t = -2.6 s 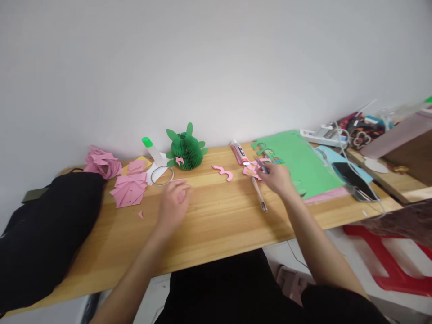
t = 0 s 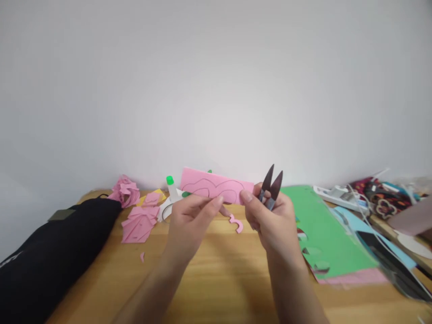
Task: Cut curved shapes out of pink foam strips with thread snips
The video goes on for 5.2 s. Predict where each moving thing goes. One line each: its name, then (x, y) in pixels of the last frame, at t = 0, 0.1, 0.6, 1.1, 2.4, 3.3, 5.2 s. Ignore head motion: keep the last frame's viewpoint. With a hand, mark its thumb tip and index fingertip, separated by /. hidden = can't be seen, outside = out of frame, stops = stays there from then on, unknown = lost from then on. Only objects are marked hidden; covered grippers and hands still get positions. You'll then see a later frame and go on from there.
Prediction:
black thread snips: (269, 192) (264, 189) (262, 192) (255, 192) (230, 200) (231, 201) (238, 203)
pink foam strip with drawn curves: (217, 188) (211, 188) (211, 190) (205, 193) (192, 193) (193, 194) (200, 197)
left hand: (218, 197)/(224, 215) (208, 189)/(218, 210) (203, 187)/(215, 210) (220, 191)/(231, 207) (207, 187)/(211, 193) (208, 187)/(211, 192) (214, 194)/(205, 210)
right hand: (240, 192)/(248, 202) (239, 191)/(246, 200) (238, 193)/(239, 198) (256, 194)/(239, 193) (233, 191)/(220, 216) (232, 192)/(225, 218) (235, 196)/(236, 223)

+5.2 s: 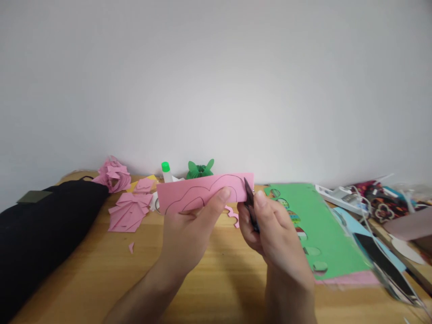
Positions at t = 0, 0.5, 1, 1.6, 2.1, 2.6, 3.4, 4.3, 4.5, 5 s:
pink foam strip with drawn curves: (206, 192) (206, 192) (207, 191) (210, 192) (208, 189) (204, 183) (205, 182) (207, 180) (210, 182) (212, 180)
left hand: (224, 189)/(211, 209) (223, 189)/(224, 200) (225, 190)/(221, 207) (228, 193)/(228, 210) (229, 194)/(230, 207) (226, 192)/(222, 217) (225, 194)/(226, 226) (223, 199)/(216, 230) (222, 204)/(186, 230) (222, 201)/(214, 230)
right hand: (248, 193)/(246, 226) (248, 195)/(250, 229) (256, 194)/(254, 232) (255, 193)/(252, 228) (255, 194)/(255, 232) (253, 196)/(255, 235) stops

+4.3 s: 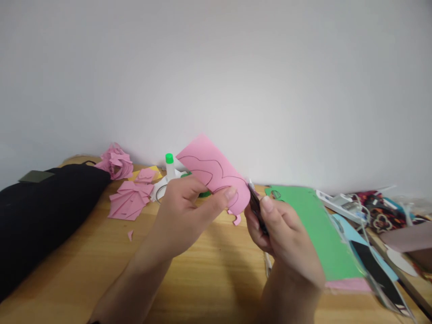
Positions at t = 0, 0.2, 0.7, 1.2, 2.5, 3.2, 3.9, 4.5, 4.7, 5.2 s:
pink foam strip with drawn curves: (215, 174) (218, 176) (221, 175) (222, 174) (230, 176) (231, 178) (237, 182) (240, 184) stops
left hand: (230, 194)/(223, 224) (228, 199)/(193, 222) (229, 197)/(221, 225) (231, 195)/(233, 222) (233, 193)/(229, 221) (233, 195)/(229, 216) (235, 197)/(227, 219) (235, 200)/(227, 222) (236, 200)/(227, 222) (236, 197)/(228, 219)
right hand: (261, 196)/(257, 233) (262, 196)/(258, 234) (260, 197)/(258, 234) (260, 196)/(258, 233) (261, 198)/(262, 236) stops

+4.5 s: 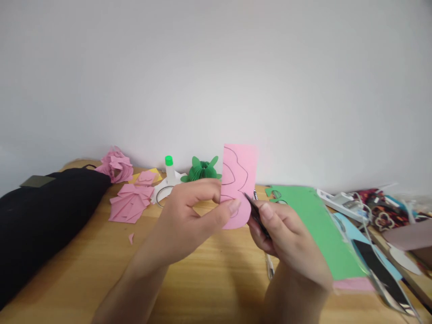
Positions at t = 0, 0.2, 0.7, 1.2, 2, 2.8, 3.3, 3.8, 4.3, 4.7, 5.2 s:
black thread snips: (255, 211) (255, 211) (255, 212) (255, 212) (254, 214) (253, 213) (254, 209) (282, 192) (277, 197) (289, 207) (265, 224)
pink foam strip with drawn curves: (238, 185) (239, 186) (240, 184) (243, 187) (246, 187) (247, 188) (234, 177) (252, 188) (238, 204) (227, 179) (230, 184)
left hand: (234, 201)/(226, 223) (235, 202)/(226, 224) (235, 198)/(227, 220) (236, 202)/(229, 226) (234, 199)/(234, 224) (232, 197)/(227, 225) (225, 188)/(228, 213) (241, 196)/(243, 219) (232, 189)/(232, 201) (224, 170)/(211, 183) (225, 174)/(220, 187)
right hand: (258, 203)/(265, 242) (257, 202)/(265, 240) (256, 201)/(264, 240) (257, 203)/(267, 241) (258, 204)/(267, 242) (257, 204)/(267, 242) (258, 203)/(263, 239) (265, 199)/(256, 198) (248, 201)/(255, 205) (312, 211)/(263, 219) (270, 203)/(247, 231)

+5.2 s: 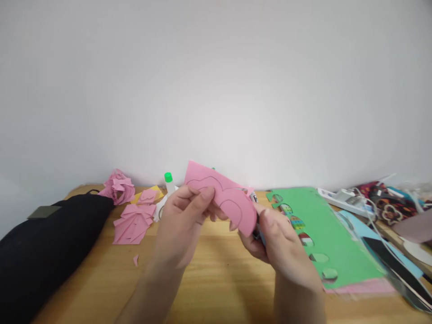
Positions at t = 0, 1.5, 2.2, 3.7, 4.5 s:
black thread snips: (258, 229) (247, 213) (249, 216) (253, 220) (253, 220)
pink foam strip with drawn curves: (221, 195) (239, 197) (241, 199) (242, 201) (242, 202)
left hand: (216, 186)/(214, 199) (231, 198)/(232, 212) (234, 199)/(237, 212) stops
right hand: (259, 209)/(243, 238) (239, 202)/(235, 228) (240, 202)/(239, 228) (239, 211)/(249, 234) (239, 213)/(249, 236)

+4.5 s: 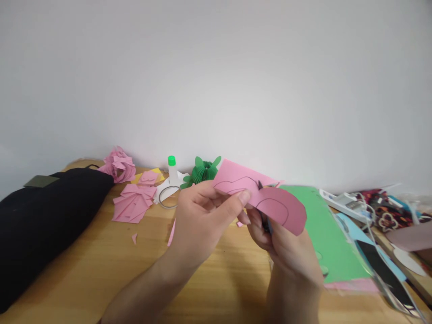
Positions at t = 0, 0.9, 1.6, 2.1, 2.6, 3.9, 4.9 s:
black thread snips: (264, 214) (262, 189) (262, 191) (261, 190) (260, 192) stops
pink foam strip with drawn curves: (258, 195) (258, 197) (258, 199) (256, 198) (253, 200) (252, 202) (249, 203)
left hand: (246, 193)/(249, 205) (248, 197)/(249, 207) (249, 198)/(246, 210) (245, 195)/(243, 210) (242, 186)/(244, 209) (241, 190)/(244, 212) (239, 189)/(247, 207)
right hand: (249, 205)/(258, 230) (250, 207)/(257, 230) (252, 214)/(258, 236) (252, 207)/(256, 234) (266, 198)/(248, 227) (265, 197)/(252, 227) (268, 198)/(256, 229)

